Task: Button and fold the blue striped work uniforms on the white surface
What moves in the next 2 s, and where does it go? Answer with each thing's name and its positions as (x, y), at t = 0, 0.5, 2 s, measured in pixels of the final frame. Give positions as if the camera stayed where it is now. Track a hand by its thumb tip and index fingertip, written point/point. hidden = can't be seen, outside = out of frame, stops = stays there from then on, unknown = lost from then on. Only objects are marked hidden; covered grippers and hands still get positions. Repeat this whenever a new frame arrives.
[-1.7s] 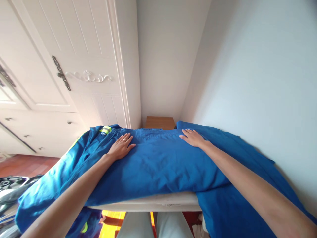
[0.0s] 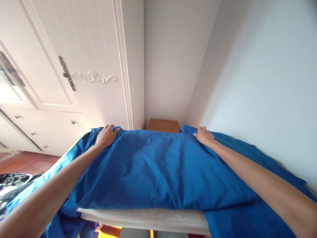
folded blue work uniform: (158, 169) (155, 171) (167, 168)
left hand: (119, 129)/(116, 126) (140, 146)/(141, 138) (69, 203)/(68, 189)
right hand: (195, 134)/(197, 131) (149, 151)/(149, 145) (237, 171)/(242, 172)

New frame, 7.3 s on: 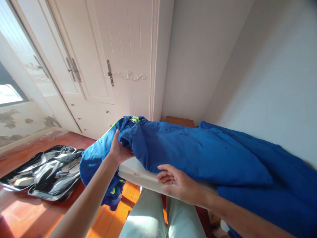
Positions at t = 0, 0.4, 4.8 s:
folded blue work uniform: (191, 152) (181, 150) (228, 183)
left hand: (122, 132)/(136, 136) (138, 137)/(139, 135) (202, 118)/(199, 119)
right hand: (161, 189)/(158, 169) (153, 180)/(154, 173) unknown

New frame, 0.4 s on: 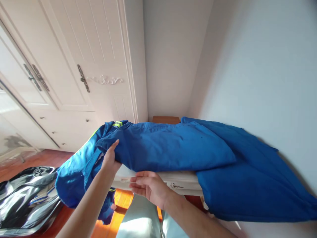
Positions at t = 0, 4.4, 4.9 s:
folded blue work uniform: (166, 147) (210, 168) (215, 161)
left hand: (119, 142)/(120, 140) (182, 114)/(180, 115) (194, 113)/(190, 109)

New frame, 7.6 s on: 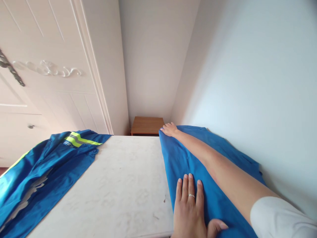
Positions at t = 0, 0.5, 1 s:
left hand: (227, 228)/(202, 182) (201, 227)/(197, 202) outside
right hand: (160, 129)/(160, 128) (206, 151)/(204, 140) (233, 165)/(228, 149)

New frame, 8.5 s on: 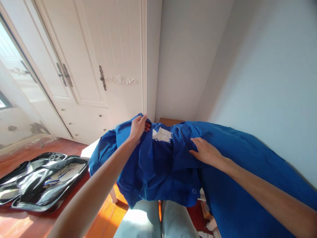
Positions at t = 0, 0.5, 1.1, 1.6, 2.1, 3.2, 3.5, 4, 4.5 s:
blue work jacket with reflective stripes: (156, 165) (154, 162) (150, 159) (146, 151) (148, 152) stops
left hand: (149, 116)/(148, 123) (137, 144)/(134, 136) (137, 135)/(137, 132) (164, 150)/(164, 143) (164, 161)/(165, 159) (165, 168)/(162, 167) (166, 169)/(164, 167) stops
right hand: (191, 149)/(190, 139) (193, 151)/(192, 138) (191, 153)/(190, 139) (181, 150)/(180, 142) (175, 157)/(176, 149) (175, 166)/(176, 163) (173, 169)/(172, 165) (174, 169)/(171, 166) (174, 170)/(170, 166)

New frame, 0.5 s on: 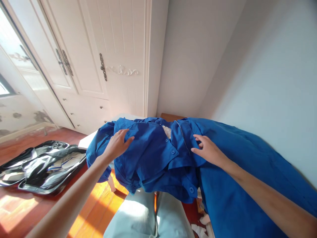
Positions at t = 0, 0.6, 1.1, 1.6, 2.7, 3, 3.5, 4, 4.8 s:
blue work jacket with reflective stripes: (151, 157) (149, 154) (144, 146) (146, 147) (145, 147) (145, 148) stops
left hand: (135, 138)/(132, 130) (137, 129)/(136, 126) (163, 146)/(163, 139) (162, 157)/(163, 155) (162, 164)/(159, 163) (164, 165)/(161, 163) (164, 166)/(163, 163) (166, 166)/(162, 161) (167, 167)/(164, 162)
right hand: (193, 149)/(192, 136) (191, 151)/(191, 136) (180, 147)/(180, 139) (174, 154)/(175, 146) (173, 163)/(174, 160) (171, 166)/(170, 161) (171, 166)/(169, 163) (171, 167)/(168, 163) (171, 170)/(167, 163)

